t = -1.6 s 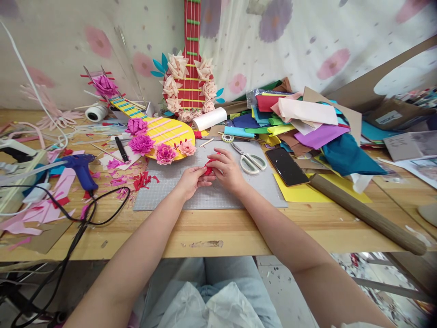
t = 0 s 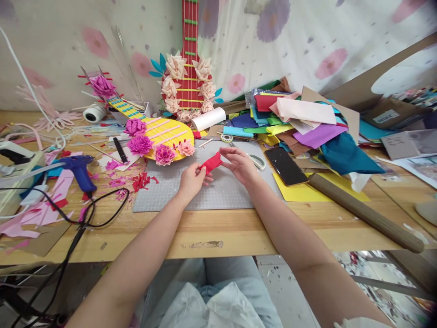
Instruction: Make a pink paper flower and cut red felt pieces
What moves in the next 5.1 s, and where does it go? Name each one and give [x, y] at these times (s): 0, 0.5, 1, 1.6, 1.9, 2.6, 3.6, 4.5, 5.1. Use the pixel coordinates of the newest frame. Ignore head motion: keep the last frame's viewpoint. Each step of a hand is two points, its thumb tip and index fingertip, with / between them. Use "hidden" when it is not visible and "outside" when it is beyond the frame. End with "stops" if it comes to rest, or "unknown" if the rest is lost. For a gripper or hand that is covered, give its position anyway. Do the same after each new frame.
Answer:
white-handled scissors: [249, 157] [249, 157] [249, 157] [249, 157] [249, 157] [249, 157] [249, 157] [255, 158] [244, 170]
red felt strip: [211, 164] [212, 162] [213, 168] [213, 170] [211, 168] [210, 173] [210, 181] [197, 167] [196, 167]
left hand: [208, 167]/[208, 169] [211, 168]/[211, 169] [203, 170]/[206, 170] [202, 171]/[203, 172] [203, 171]/[205, 173] [213, 174]/[210, 161] [214, 183]/[218, 168] [198, 172]/[199, 160] [198, 171]/[197, 160]
right hand: [228, 155]/[228, 150] [210, 165]/[210, 172] [215, 171]/[217, 168] [217, 172]/[217, 171] [218, 167]/[219, 167] [214, 168]/[213, 168] [215, 171]/[217, 161] [248, 157]/[251, 158] [240, 162]/[235, 186]

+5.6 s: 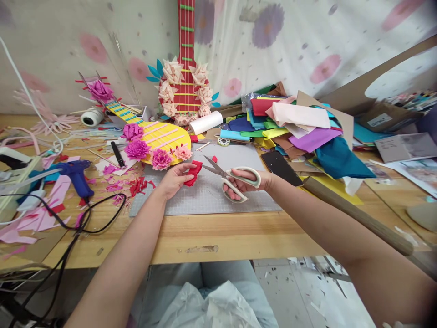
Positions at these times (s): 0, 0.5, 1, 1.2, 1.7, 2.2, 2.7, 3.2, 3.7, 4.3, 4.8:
white-handled scissors: [231, 178] [228, 176] [228, 175] [228, 175] [232, 172] [228, 177] [224, 177] [223, 177] [223, 177] [225, 164] [216, 156]
left hand: [195, 177]/[195, 167] [199, 180]/[199, 172] [198, 180]/[201, 166] [197, 180]/[200, 167] [198, 179]/[200, 166] [199, 178]/[199, 162] [202, 179]/[202, 164] [202, 179]/[202, 164] [202, 180]/[202, 164] [199, 174]/[193, 156] [204, 179]/[202, 160]
right hand: [229, 169]/[227, 192] [228, 166]/[222, 189] [228, 165]/[227, 184] [227, 167]/[228, 186] [231, 164]/[229, 179] [227, 186]/[237, 186] [222, 186]/[230, 185] [221, 185]/[230, 184] [221, 185]/[231, 183] [218, 176]/[225, 175] [199, 163]/[211, 159]

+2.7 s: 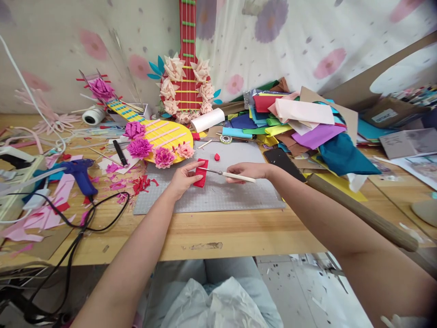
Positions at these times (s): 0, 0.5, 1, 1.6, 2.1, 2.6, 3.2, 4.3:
white-handled scissors: [227, 174] [227, 174] [227, 174] [229, 161] [220, 154] [218, 153] [218, 156] [208, 155]
small red felt piece: hidden hidden hidden [195, 157] [202, 161] [206, 164] [216, 171] hidden
left hand: [205, 177]/[205, 162] [205, 177]/[205, 162] [205, 178]/[205, 161] [202, 171]/[196, 154] [207, 176]/[204, 158] [205, 176]/[202, 160] [200, 174]/[195, 164] [202, 171]/[189, 162]
right hand: [225, 183]/[234, 182] [224, 182]/[234, 181] [224, 182]/[234, 181] [222, 173]/[228, 173] [203, 160]/[214, 156] [208, 165]/[214, 159] [219, 167]/[224, 162] [198, 169]/[207, 161]

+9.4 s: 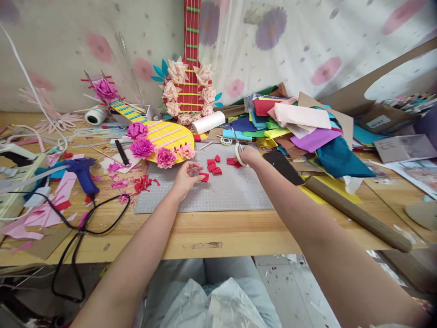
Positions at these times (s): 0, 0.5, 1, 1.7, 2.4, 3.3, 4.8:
white-handled scissors: hidden hidden [251, 144] [212, 161] [218, 159] [208, 175] [212, 173]
red felt strip: [204, 178] [203, 176] [203, 177] [203, 176] [200, 169] [192, 162] [188, 158]
left hand: [207, 177]/[197, 168] [206, 176]/[195, 167] [205, 176]/[196, 168] [206, 175]/[196, 166] [201, 167]/[190, 165] [190, 161]/[186, 165] [189, 156]/[183, 157]

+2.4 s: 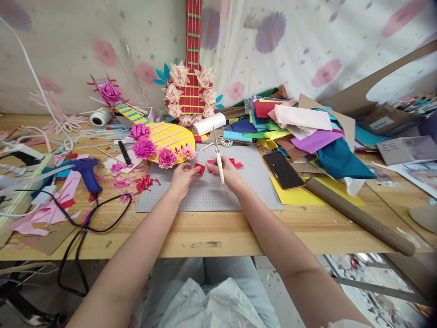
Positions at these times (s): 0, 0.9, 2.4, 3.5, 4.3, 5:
white-handled scissors: [218, 159] [208, 175] [212, 173] [214, 170] [217, 170] [217, 171]
red felt strip: [200, 169] [192, 163] [188, 158] [196, 161] stops
left hand: [201, 167]/[191, 165] [191, 162]/[187, 165] [190, 156]/[184, 157] [197, 159]/[196, 158] [202, 161]/[195, 158] [204, 164]/[195, 160]
right hand: [206, 165]/[214, 164] [197, 179]/[210, 187] [204, 176]/[211, 184] [207, 172]/[216, 177] [211, 176]/[219, 179] [212, 177]/[220, 180]

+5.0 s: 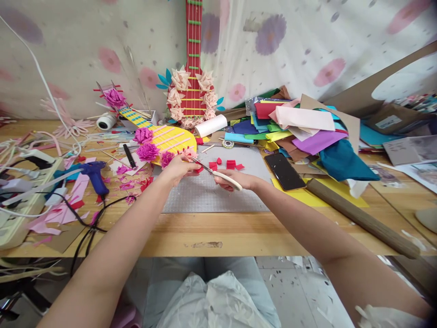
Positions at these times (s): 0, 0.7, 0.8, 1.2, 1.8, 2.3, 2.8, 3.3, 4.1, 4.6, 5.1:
white-handled scissors: [218, 174] [214, 172] [214, 166] [212, 164] [226, 153] [227, 158] [222, 168] [220, 167] [218, 167] [218, 171] [218, 171]
red felt strip: [197, 168] [190, 167] [194, 168] [204, 165] [208, 162] [201, 158] [204, 153] [205, 155] [201, 156] [200, 160] [200, 162]
left hand: [204, 167]/[196, 163] [197, 171]/[182, 161] [199, 168]/[183, 158] [206, 167]/[191, 157] [209, 161]/[199, 161] [203, 157]/[194, 160] [205, 153]/[197, 155] [206, 155]/[198, 156] [203, 156]/[195, 157] [202, 161]/[193, 161] [203, 162]/[194, 161]
right hand: [212, 179]/[220, 182] [209, 175]/[216, 181] [207, 165]/[211, 175] [204, 165]/[206, 167] [209, 158]/[220, 156] [215, 160]/[223, 162] [214, 169]/[218, 176] [213, 171]/[217, 176] [210, 172]/[217, 174] [212, 179]/[220, 180] [211, 176]/[219, 179]

